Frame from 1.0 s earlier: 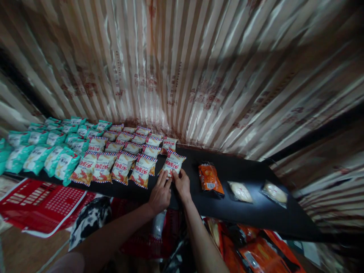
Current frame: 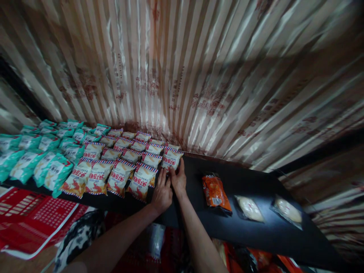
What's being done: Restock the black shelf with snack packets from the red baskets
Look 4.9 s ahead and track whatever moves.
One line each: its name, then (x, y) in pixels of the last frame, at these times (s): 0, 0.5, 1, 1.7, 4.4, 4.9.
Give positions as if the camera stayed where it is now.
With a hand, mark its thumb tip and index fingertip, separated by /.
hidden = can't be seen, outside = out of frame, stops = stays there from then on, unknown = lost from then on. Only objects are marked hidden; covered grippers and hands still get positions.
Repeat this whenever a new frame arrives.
white and red snack packet with striped edges: (156, 240) (156, 240) (156, 240) (156, 240) (153, 233) (146, 230)
left hand: (169, 190)/(173, 174) (169, 188)/(171, 173) (168, 187)/(169, 172) (170, 194)/(171, 182) (137, 246)/(141, 244) (135, 240)/(135, 242)
right hand: (172, 167)/(181, 159) (170, 168)/(179, 160) (169, 168)/(177, 160) (172, 184)/(177, 177) (142, 243)/(143, 237) (146, 245)/(148, 237)

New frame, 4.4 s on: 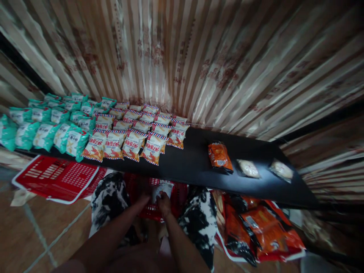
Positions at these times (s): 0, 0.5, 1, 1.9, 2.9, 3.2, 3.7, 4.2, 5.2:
white and red snack packet with striped edges: (163, 191) (158, 189) (154, 192) (151, 195) (154, 201) (155, 200) (157, 201) (158, 201) (157, 196)
left hand: (152, 197)/(156, 196) (151, 193)/(151, 195) (150, 192)/(150, 196) (151, 196)/(149, 192) (153, 202)/(152, 196) (153, 202)/(151, 195) (151, 206)/(155, 198) (153, 209)/(159, 201) (158, 224)/(155, 198)
right hand: (156, 195)/(157, 192) (161, 196)/(161, 192) (160, 202)/(160, 195) (159, 201)/(156, 200) (159, 201)/(156, 202) (158, 200)/(157, 203) stops

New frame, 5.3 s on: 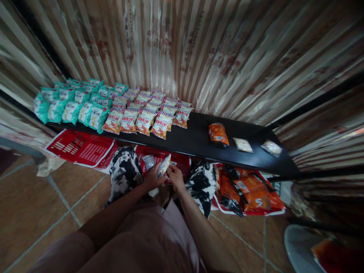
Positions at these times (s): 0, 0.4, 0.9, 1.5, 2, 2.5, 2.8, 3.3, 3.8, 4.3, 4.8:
white and red snack packet with striped edges: (164, 165) (162, 166) (162, 169) (164, 166) (165, 166) (168, 167) (171, 164) (173, 160) (181, 151) (186, 143) (190, 135)
left hand: (166, 177)/(164, 162) (162, 172)/(162, 163) (161, 171)/(165, 167) (160, 161)/(161, 157) (161, 154)/(160, 159) (165, 152)/(165, 158) (168, 156)/(168, 159) (172, 153)/(169, 157) (180, 153)/(178, 154) (183, 146)/(181, 147) (179, 145)/(180, 137)
right hand: (168, 168)/(165, 166) (167, 169)/(170, 158) (167, 172)/(162, 163) (169, 169)/(168, 164) (170, 167)/(167, 164) (172, 163)/(168, 163) (177, 160)/(172, 160) (177, 162)/(173, 160) (184, 154)/(181, 152) (189, 150)/(185, 148) (191, 142)/(190, 141)

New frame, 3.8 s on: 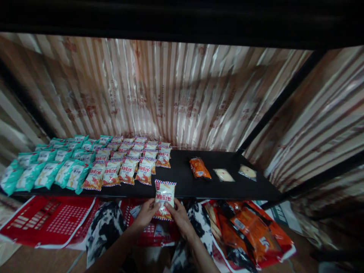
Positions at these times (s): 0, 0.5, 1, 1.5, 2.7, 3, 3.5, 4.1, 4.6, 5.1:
white and red snack packet with striped edges: (164, 199) (168, 189) (171, 180) (171, 171) (166, 162) stops
left hand: (163, 203)/(163, 202) (166, 192)/(166, 192) (164, 190)/(163, 180) (167, 192)/(169, 180) (163, 182)/(166, 174) (163, 182)/(166, 175) (164, 182)/(166, 173) (165, 182)/(165, 172) (165, 182)/(167, 175) (159, 191)/(163, 183)
right hand: (168, 202)/(166, 198) (171, 196)/(169, 193) (173, 185)/(173, 183) (173, 176)/(173, 174) (169, 167)/(172, 160) (168, 168)/(172, 160) (169, 168)/(173, 161) (168, 168)/(170, 162) (172, 172)/(173, 167) (167, 183)/(167, 178)

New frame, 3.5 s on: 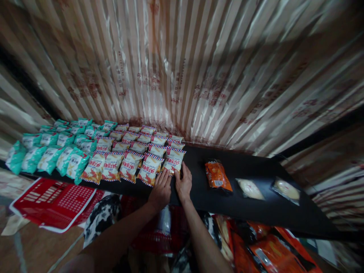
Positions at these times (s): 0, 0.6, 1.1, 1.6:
left hand: (169, 187)/(172, 177) (170, 187)/(172, 175) (169, 189)/(173, 180) (161, 200)/(167, 190)
right hand: (177, 171)/(182, 163) (176, 171)/(179, 163) (180, 178)/(183, 171) (172, 194)/(173, 184)

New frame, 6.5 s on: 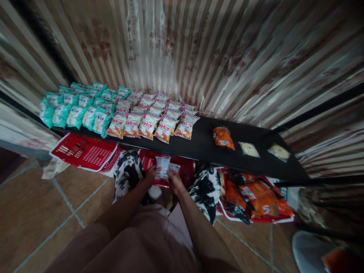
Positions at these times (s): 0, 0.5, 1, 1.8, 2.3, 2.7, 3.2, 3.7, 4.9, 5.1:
white and red snack packet with striped edges: (163, 169) (168, 173) (169, 174) (171, 171) (169, 169) (168, 171) (169, 171) (170, 170) (174, 167) (174, 167)
right hand: (168, 171)/(168, 169) (169, 169)/(169, 171) (170, 171)/(170, 173) (171, 168)/(172, 172) (171, 169)/(171, 169) (174, 174)/(177, 162) (173, 177)/(172, 164) (170, 175)/(170, 164) (180, 166)/(176, 166) (181, 166)/(175, 166)

